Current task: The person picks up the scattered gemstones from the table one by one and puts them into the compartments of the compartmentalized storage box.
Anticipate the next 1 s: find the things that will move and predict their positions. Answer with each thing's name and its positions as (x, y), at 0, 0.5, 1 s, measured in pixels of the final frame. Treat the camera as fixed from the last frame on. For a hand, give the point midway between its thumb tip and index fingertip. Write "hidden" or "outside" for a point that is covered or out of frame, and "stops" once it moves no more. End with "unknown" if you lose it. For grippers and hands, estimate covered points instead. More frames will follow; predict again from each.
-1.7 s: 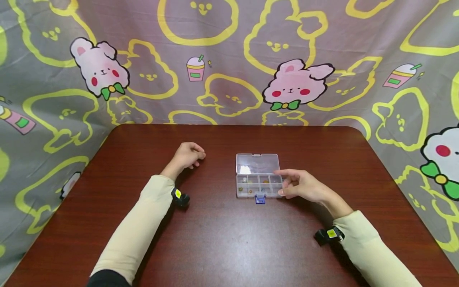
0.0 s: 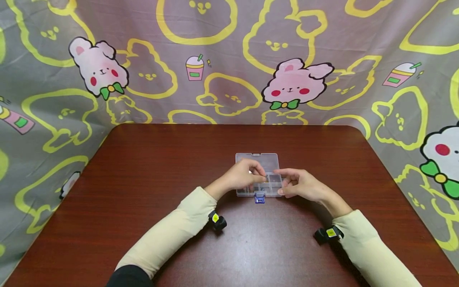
tiny gemstone: (266, 178) (278, 182) (279, 184)
left hand: (265, 179) (276, 184) (278, 185)

